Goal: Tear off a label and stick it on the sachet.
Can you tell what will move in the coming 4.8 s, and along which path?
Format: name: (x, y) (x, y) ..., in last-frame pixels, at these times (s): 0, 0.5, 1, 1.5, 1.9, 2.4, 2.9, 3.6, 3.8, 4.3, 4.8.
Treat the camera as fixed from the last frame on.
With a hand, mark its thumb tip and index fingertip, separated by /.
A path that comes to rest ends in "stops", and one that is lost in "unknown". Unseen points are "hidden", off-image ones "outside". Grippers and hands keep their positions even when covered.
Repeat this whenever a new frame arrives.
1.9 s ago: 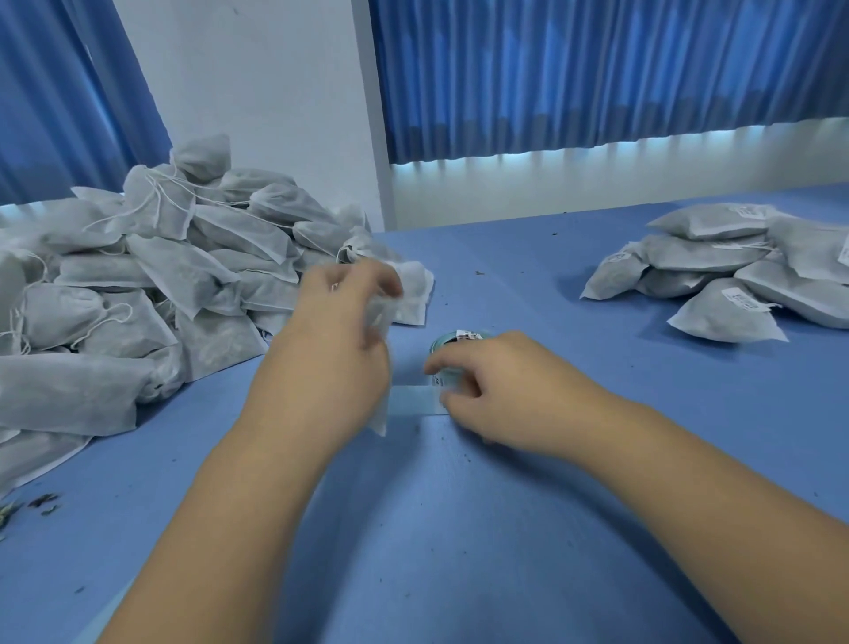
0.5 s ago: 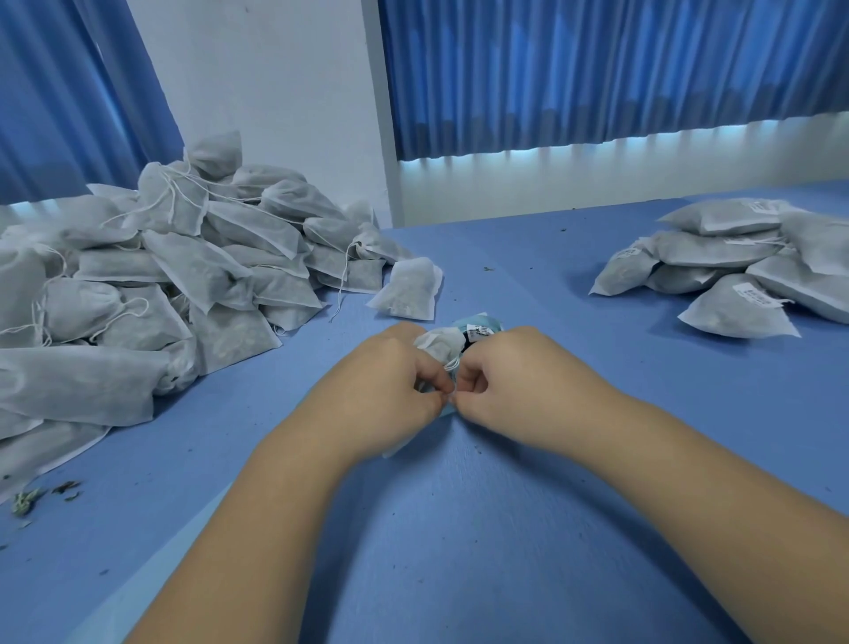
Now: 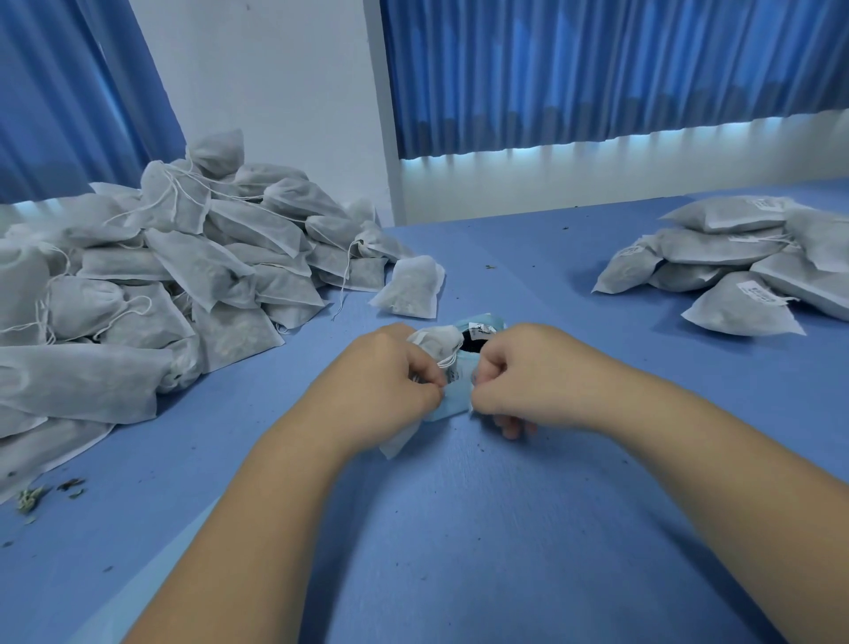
white drawstring sachet: (427, 359) (412, 398) (394, 411) (418, 377) (433, 396) (428, 395) (450, 359) (483, 357) (477, 354) (601, 282) (828, 178)
blue roll of labels: (467, 359) (472, 362) (470, 363) (486, 367) stops
white barcode label: (474, 396) (506, 401) (498, 371) (475, 266) (451, 285) (432, 326) (447, 315) (473, 312) (478, 315) (587, 256) (710, 220)
left hand: (437, 390)/(453, 395) (433, 386)/(440, 395) (428, 372)/(429, 391) (420, 345)/(456, 323) (446, 363)/(491, 312) (443, 355)/(481, 301) (449, 305)/(453, 267) (489, 315)/(481, 322) (480, 286)/(472, 322) (589, 269)/(599, 296) (684, 280)/(694, 263)
right hand: (483, 399)/(485, 405) (528, 400)/(541, 399) (525, 378)/(536, 379) (501, 291)/(497, 288) (485, 295)/(474, 293) (477, 330)/(438, 332) (441, 312)/(466, 258) (473, 268)/(454, 312) (470, 266)/(450, 322) (615, 314)/(598, 313) (841, 193)/(837, 197)

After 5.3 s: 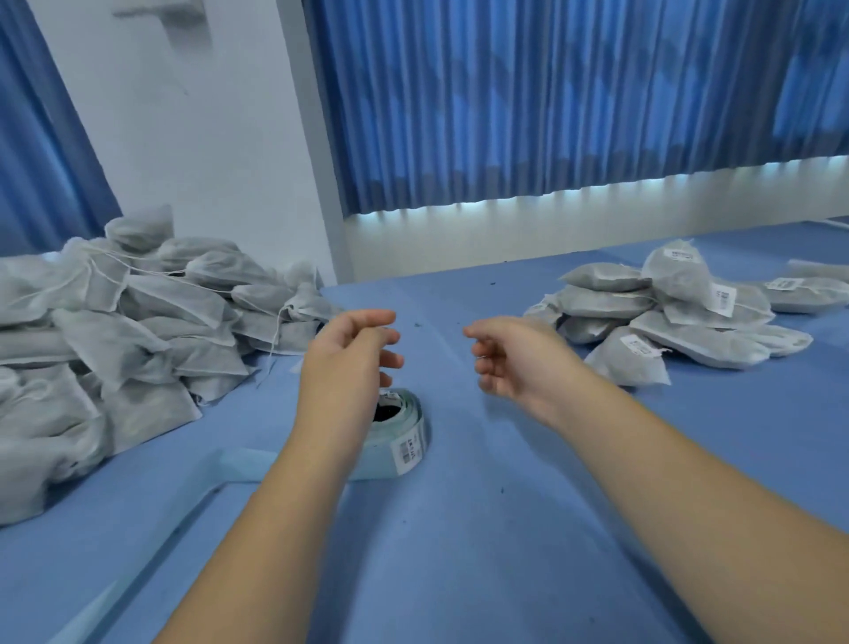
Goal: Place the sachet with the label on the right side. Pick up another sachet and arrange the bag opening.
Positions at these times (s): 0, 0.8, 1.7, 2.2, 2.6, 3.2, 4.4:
white drawstring sachet: (109, 345) (109, 345) (102, 346) (297, 341) (281, 414) (238, 506) (243, 533)
left hand: (379, 338)/(395, 319) (175, 332)/(177, 350) (116, 358)/(129, 361) (272, 371)/(292, 368) (273, 314)/(304, 322) (329, 358)/(326, 404) (337, 374)/(360, 396)
right hand: (464, 333)/(470, 334) (329, 358)/(321, 367) (330, 365)/(316, 371) (307, 298)/(302, 336) (258, 362)/(256, 364) (306, 377)/(297, 419) (351, 384)/(355, 410)

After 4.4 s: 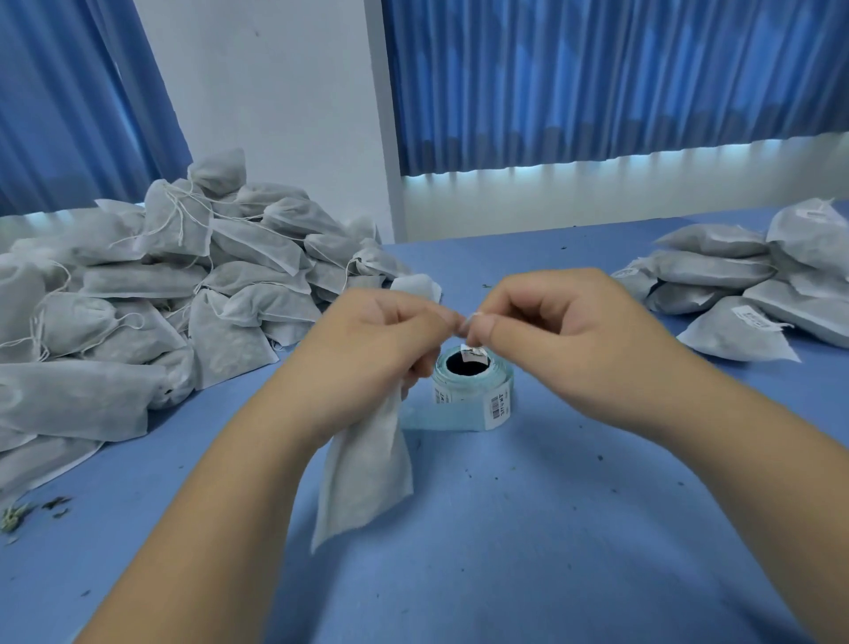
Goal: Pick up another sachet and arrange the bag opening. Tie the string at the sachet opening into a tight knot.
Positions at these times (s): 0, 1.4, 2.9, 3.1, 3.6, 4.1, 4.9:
white drawstring sachet: (365, 467) (422, 491) (388, 475) (393, 468) (407, 478) (395, 477) (380, 472)
left hand: (455, 316)/(476, 341) (480, 345)/(478, 381) (477, 331)/(470, 358) (471, 328)/(466, 370) (469, 321)/(456, 362) (483, 335)/(468, 360) (452, 342)/(444, 368)
right hand: (471, 327)/(476, 354) (485, 361)/(484, 377) (475, 355)/(476, 374) (466, 356)/(469, 376) (472, 345)/(464, 359) (490, 333)/(499, 348) (514, 324)/(526, 337)

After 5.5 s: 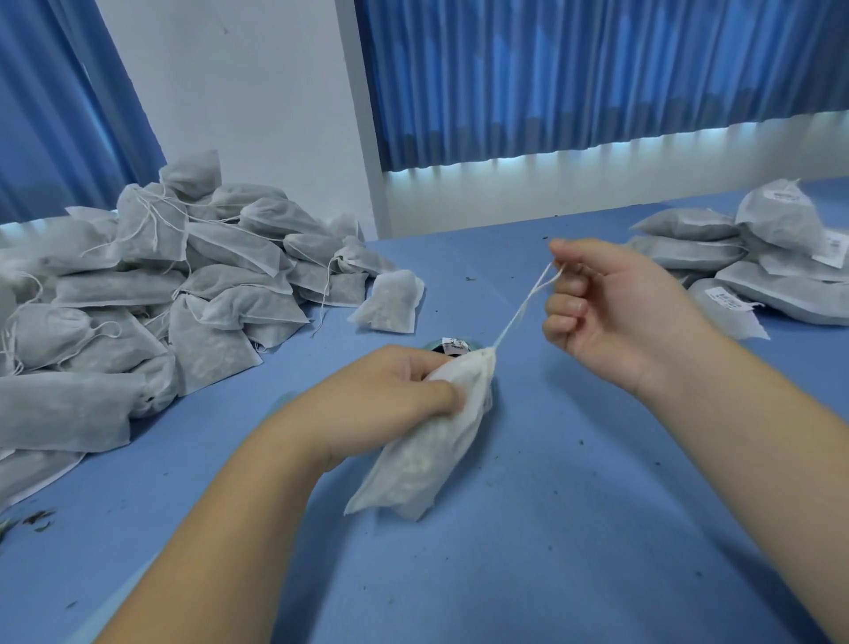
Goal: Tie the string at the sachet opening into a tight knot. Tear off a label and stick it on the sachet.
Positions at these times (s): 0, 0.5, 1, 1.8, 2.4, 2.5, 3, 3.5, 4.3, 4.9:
white drawstring sachet: (431, 441) (421, 361) (411, 345) (413, 394) (408, 425) (408, 426) (403, 424) (409, 428) (406, 423) (398, 422)
blue roll of labels: (454, 349) (454, 349) (454, 349) (467, 376) (462, 392) (463, 392) (467, 394) (467, 398) (461, 390) (460, 388)
white barcode label: (490, 398) (490, 398) (490, 398) hidden hidden hidden hidden hidden (472, 406) (484, 418)
left hand: (458, 399)/(463, 409) (397, 293)/(438, 301) (401, 322)/(418, 305) (421, 359)/(423, 313) (424, 392)/(444, 346) (425, 394)/(446, 350) (421, 391)/(443, 351) (424, 394)/(449, 351) (415, 393)/(442, 356) (409, 395)/(436, 359)
right hand: (545, 246)/(570, 264) (441, 345)/(426, 350) (461, 326)/(426, 317) (454, 395)/(447, 365) (463, 400)/(456, 381) (466, 400)/(457, 379) (473, 398)/(460, 392) (474, 397)/(478, 401) (484, 399)/(481, 375) (509, 431)/(512, 393)

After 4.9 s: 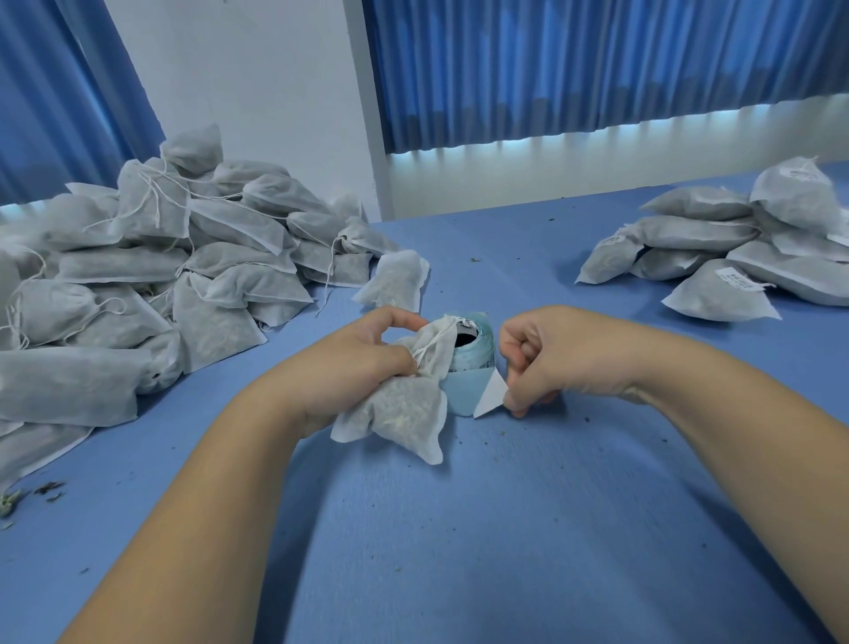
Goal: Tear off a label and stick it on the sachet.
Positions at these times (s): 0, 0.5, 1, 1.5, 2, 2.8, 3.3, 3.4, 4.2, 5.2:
white drawstring sachet: (405, 398) (392, 396) (405, 352) (441, 392) (435, 381) (427, 375) (437, 366) (441, 357) (475, 348) (570, 240)
blue roll of labels: (468, 363) (450, 341) stops
white barcode label: (491, 394) (519, 401) (486, 273) (457, 277) (446, 307) (437, 321) (452, 307) (445, 304) (468, 310) (594, 205)
left hand: (416, 371)/(442, 336) (405, 367)/(424, 334) (412, 327)/(436, 286) (451, 359)/(491, 315) (433, 350)/(489, 314) (424, 347)/(481, 320) (451, 301)/(471, 301) (453, 304)/(459, 282) (487, 305)/(479, 322) (537, 262)/(528, 247)
right hand: (515, 409)/(519, 370) (546, 410)/(543, 378) (505, 303)/(501, 280) (479, 302)/(471, 292) (482, 305)/(460, 306) (477, 329)/(444, 335) (495, 334)/(429, 328) (500, 325)/(442, 317) (471, 280)/(473, 328) (584, 235)/(574, 243)

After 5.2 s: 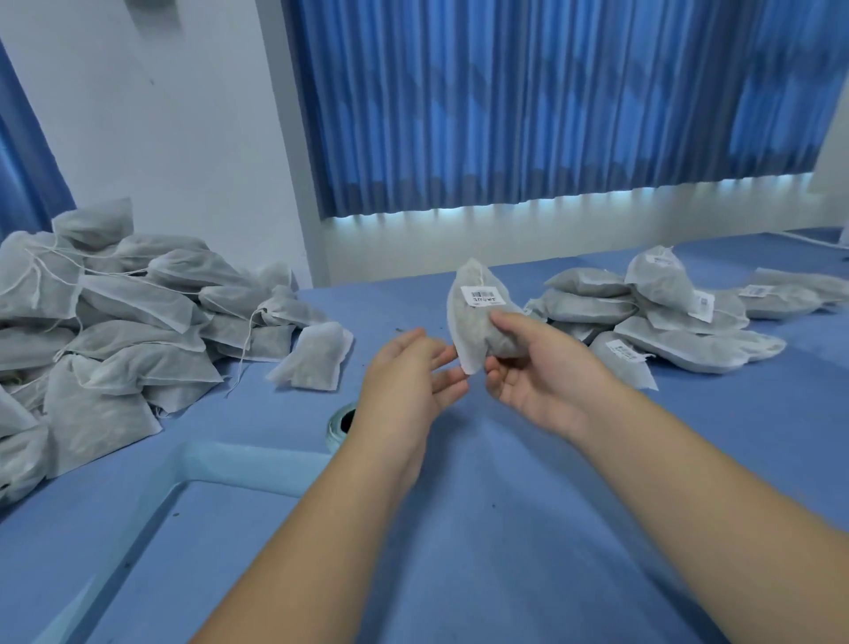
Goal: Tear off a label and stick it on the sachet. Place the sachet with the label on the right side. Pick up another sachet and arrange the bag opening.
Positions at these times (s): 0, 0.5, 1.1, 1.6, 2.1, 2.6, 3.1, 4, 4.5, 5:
white drawstring sachet: (480, 316) (578, 274) stops
white drawstring sachet: (133, 336) (133, 336) (133, 336) (133, 336) (142, 366) (262, 383) (278, 512) (294, 498) (258, 537) (286, 527)
left hand: (439, 345)/(434, 329) (422, 322)/(429, 307) (271, 343)/(277, 345) (149, 347)/(162, 357) (102, 355)/(111, 348) (299, 295)/(312, 328) (355, 411)/(374, 417) (330, 354)/(361, 364) (372, 403)/(360, 439) (326, 382)/(304, 403)
right hand: (483, 318)/(475, 325) (526, 288)/(526, 287) (372, 324)/(372, 326) (349, 354)/(347, 358) (347, 352)/(344, 358) (308, 305)/(297, 232) (365, 369)/(365, 386) (354, 379)/(355, 398) (365, 384)/(360, 397) (359, 374)/(359, 384)

